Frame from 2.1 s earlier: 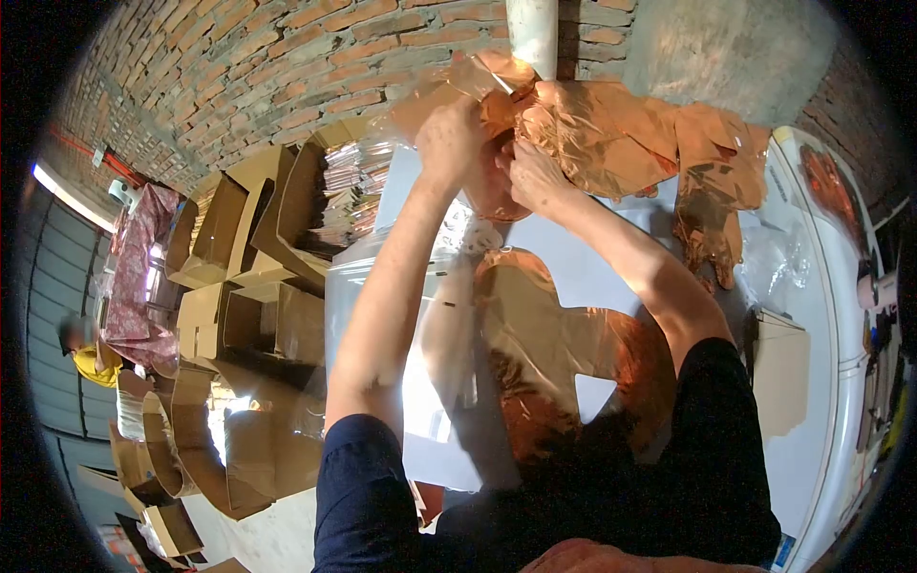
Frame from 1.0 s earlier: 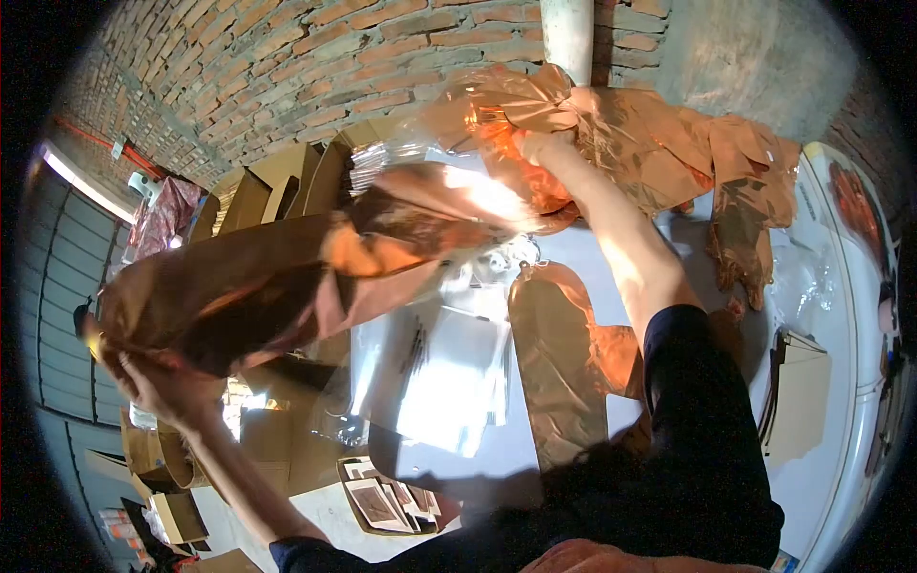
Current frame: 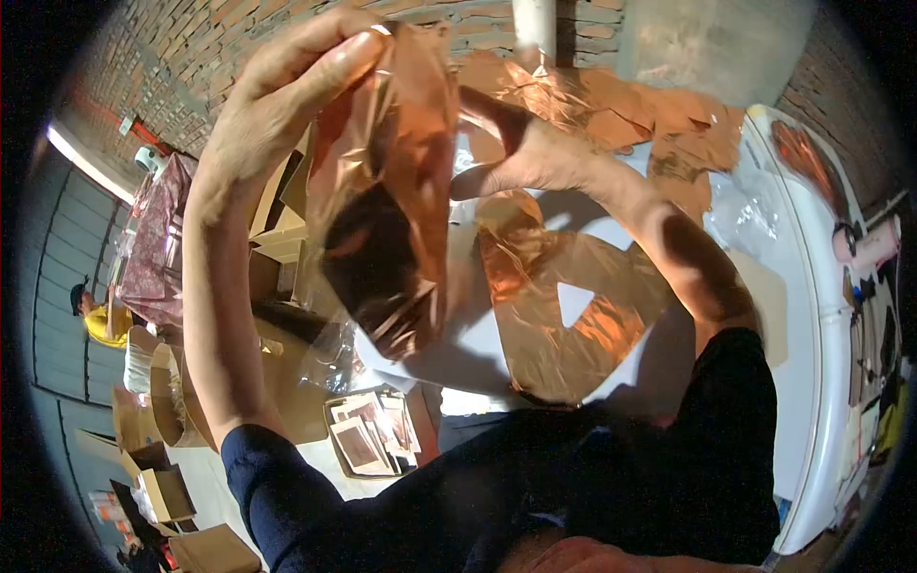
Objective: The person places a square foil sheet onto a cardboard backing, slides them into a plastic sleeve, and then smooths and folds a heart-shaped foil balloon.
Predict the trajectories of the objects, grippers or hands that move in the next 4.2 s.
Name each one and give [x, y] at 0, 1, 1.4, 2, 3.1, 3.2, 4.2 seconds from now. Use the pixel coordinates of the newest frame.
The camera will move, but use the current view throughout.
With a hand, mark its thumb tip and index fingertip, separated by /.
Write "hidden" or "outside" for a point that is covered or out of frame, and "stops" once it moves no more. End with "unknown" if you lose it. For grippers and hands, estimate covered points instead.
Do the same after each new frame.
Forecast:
large copper foil balloon: [387, 193] [514, 202] [530, 152] [592, 311] [583, 317] [583, 315] [589, 302]
left hand: [334, 45]/[352, 45] [590, 95]/[582, 102] [408, 103]/[423, 80] [507, 397]/[519, 380] [512, 397]/[504, 374] [513, 397]/[504, 374] [513, 395]/[511, 380]
right hand: [452, 196]/[423, 102] [572, 271]/[567, 235] [633, 190]/[632, 183] [656, 265]/[653, 256] [643, 267]/[645, 242] [645, 266]/[646, 242] [660, 253]/[651, 230]

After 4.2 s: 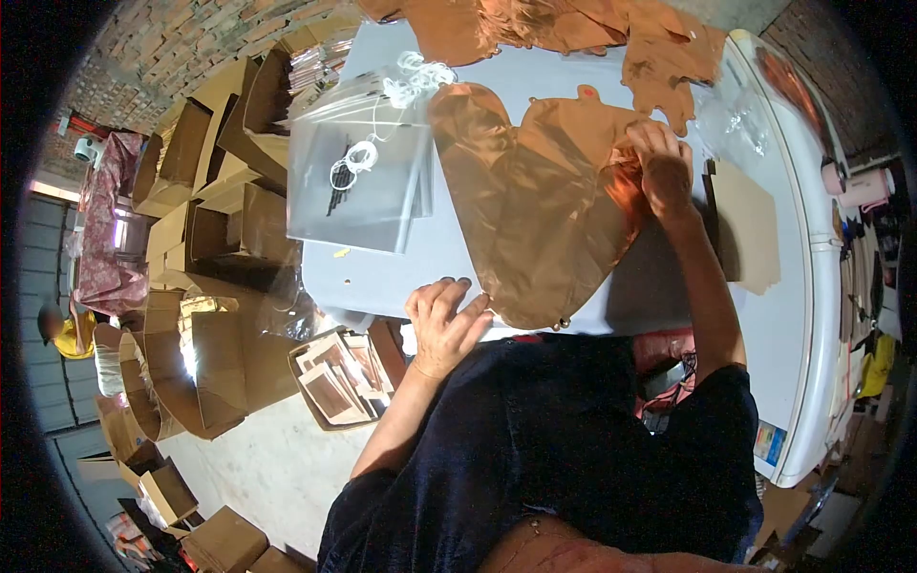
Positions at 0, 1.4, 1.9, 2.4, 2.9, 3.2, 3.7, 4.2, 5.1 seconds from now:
white ribbon coils: [354, 163] [354, 163] [368, 72] [397, 82] [433, 67] [395, 51] [395, 43] hidden hidden
left hand: [489, 317]/[485, 299] [370, 203]/[363, 167] [378, 75]/[379, 61] [398, 84]/[393, 77] [429, 77]/[439, 71] [400, 48]/[395, 46] [387, 44]/[377, 26] [413, 56]/[417, 4] [568, 392]/[575, 365]
right hand: [644, 154]/[635, 128] [533, 193]/[534, 148] stops

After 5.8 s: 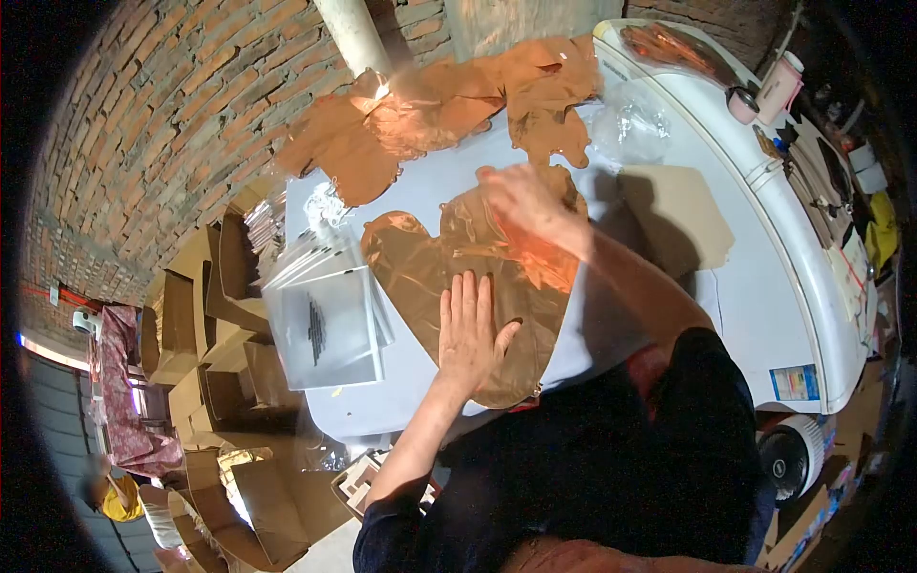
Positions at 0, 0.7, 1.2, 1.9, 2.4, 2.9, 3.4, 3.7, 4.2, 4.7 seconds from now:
copper foil balloon with tab: [547, 107] [554, 108] [512, 176] [451, 289] [417, 329] [510, 308] [510, 295] [506, 299] stops
left hand: [517, 325]/[484, 277] [477, 280]/[452, 242] [474, 226]/[483, 229] [374, 275]/[370, 276] [348, 309]/[344, 338] [419, 401]/[422, 402] [472, 410]/[461, 396] [462, 413]/[446, 398] [465, 406]/[449, 392] [464, 403]/[451, 393]
right hand: [492, 198]/[489, 185] [540, 92]/[543, 93] [484, 274]/[481, 265] [505, 260]/[505, 249] [479, 280]/[459, 250] [546, 191]/[543, 200] [464, 184]/[470, 180] [472, 181]/[481, 177] stops

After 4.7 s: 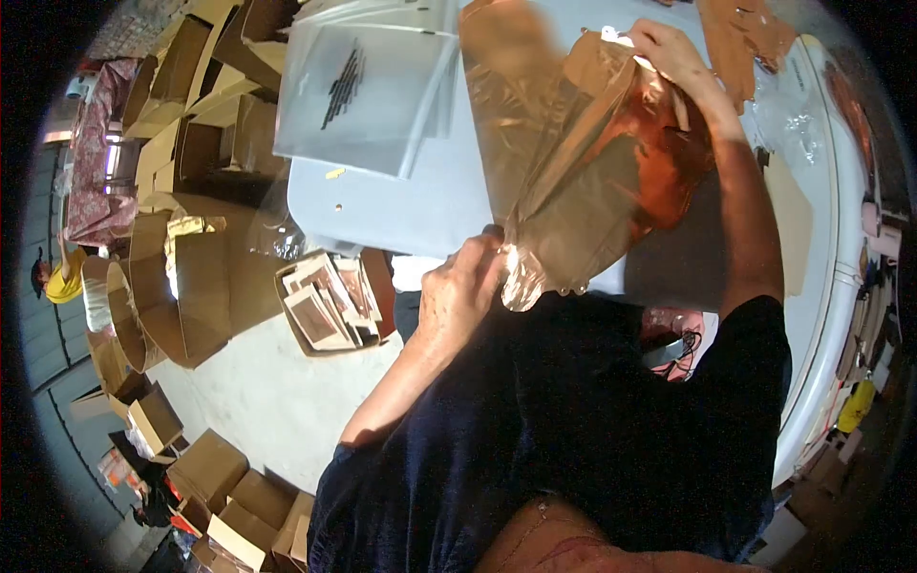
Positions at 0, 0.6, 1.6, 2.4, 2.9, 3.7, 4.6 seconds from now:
copper foil balloon with tab: [599, 165] [611, 155] [608, 159] [602, 163] [603, 161] [611, 152] [615, 151]
left hand: [499, 259]/[490, 239] [503, 260]/[492, 243] [502, 257]/[493, 241] [498, 258]/[489, 244] [478, 228]/[496, 209] [486, 229]/[504, 223] [543, 104]/[562, 86]
right hand: [628, 33]/[636, 38] [622, 28]/[627, 36] [638, 153]/[657, 124] [647, 185]/[661, 152] [646, 187]/[659, 154] [582, 273]/[593, 223] [579, 272]/[594, 224]

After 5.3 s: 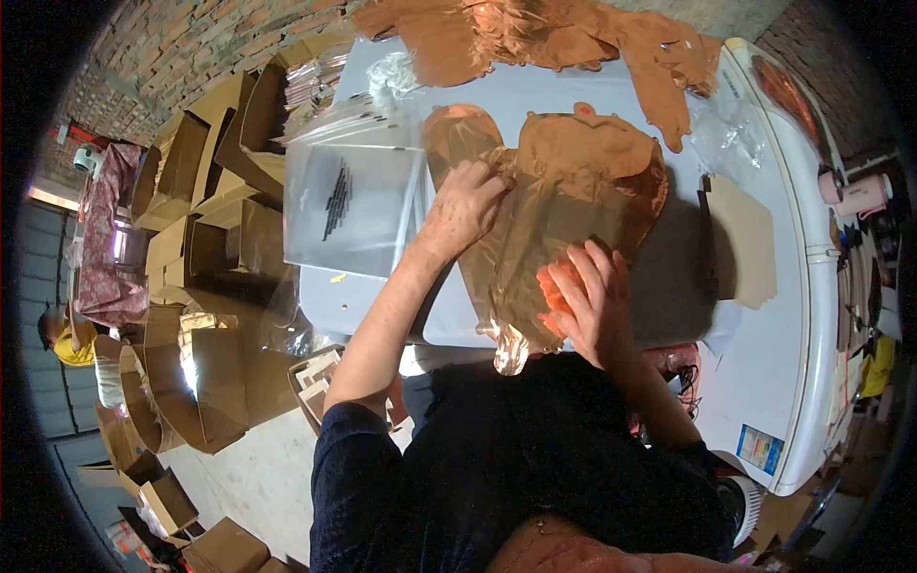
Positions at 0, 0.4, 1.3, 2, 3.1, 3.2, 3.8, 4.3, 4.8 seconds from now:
copper foil letter A balloon: [464, 143] [464, 143] [464, 143] [489, 170] [477, 184] [476, 183] [471, 183] [471, 175] [493, 176]
left hand: [498, 196]/[509, 185] [497, 197]/[509, 182] [450, 232]/[418, 207] [454, 210]/[454, 206] [460, 213]/[457, 217] [457, 214]/[455, 217] [453, 202]/[448, 203] [465, 181]/[460, 177] [498, 166]/[492, 166]
right hand: [555, 316]/[556, 271] [517, 223]/[525, 171] [518, 221]/[522, 176] unknown

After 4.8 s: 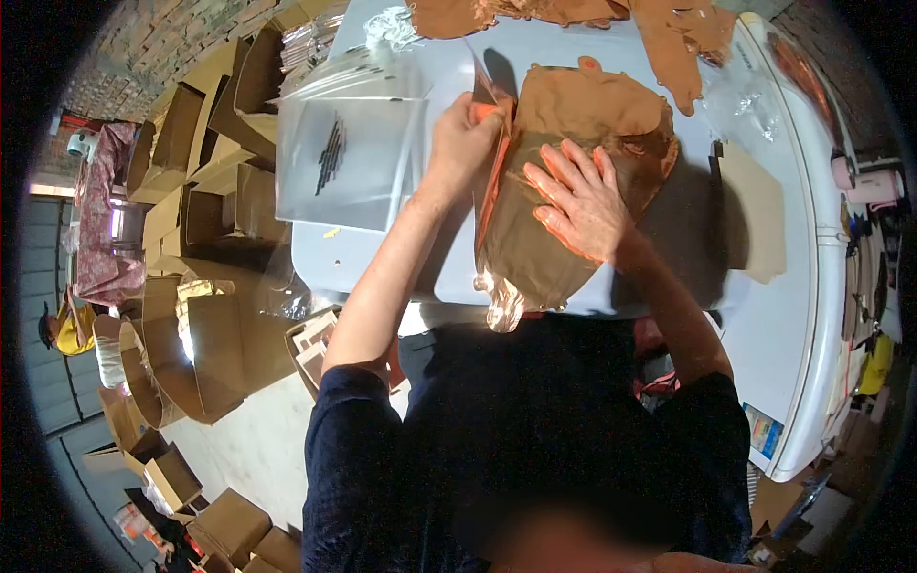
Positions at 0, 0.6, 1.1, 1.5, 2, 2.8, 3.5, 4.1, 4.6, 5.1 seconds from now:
copper foil letter A balloon: [494, 122] [556, 145] [561, 143] [564, 142] [564, 142] [556, 157] [549, 144] [550, 152] [544, 154] [563, 157]
left hand: [500, 114]/[493, 115] [496, 130]/[508, 101] [517, 149]/[519, 116] [525, 158]/[523, 119] [526, 164]/[522, 119] [526, 166]/[522, 119] [526, 166]/[525, 117] [525, 180]/[541, 139] [521, 267]/[544, 214] [569, 191]/[568, 135]
right hand: [542, 212]/[533, 168] [544, 211]/[546, 182] [542, 210]/[542, 180] [541, 213]/[542, 179] [544, 214]/[550, 188] [564, 112]/[568, 107] [522, 101]/[559, 101] stops

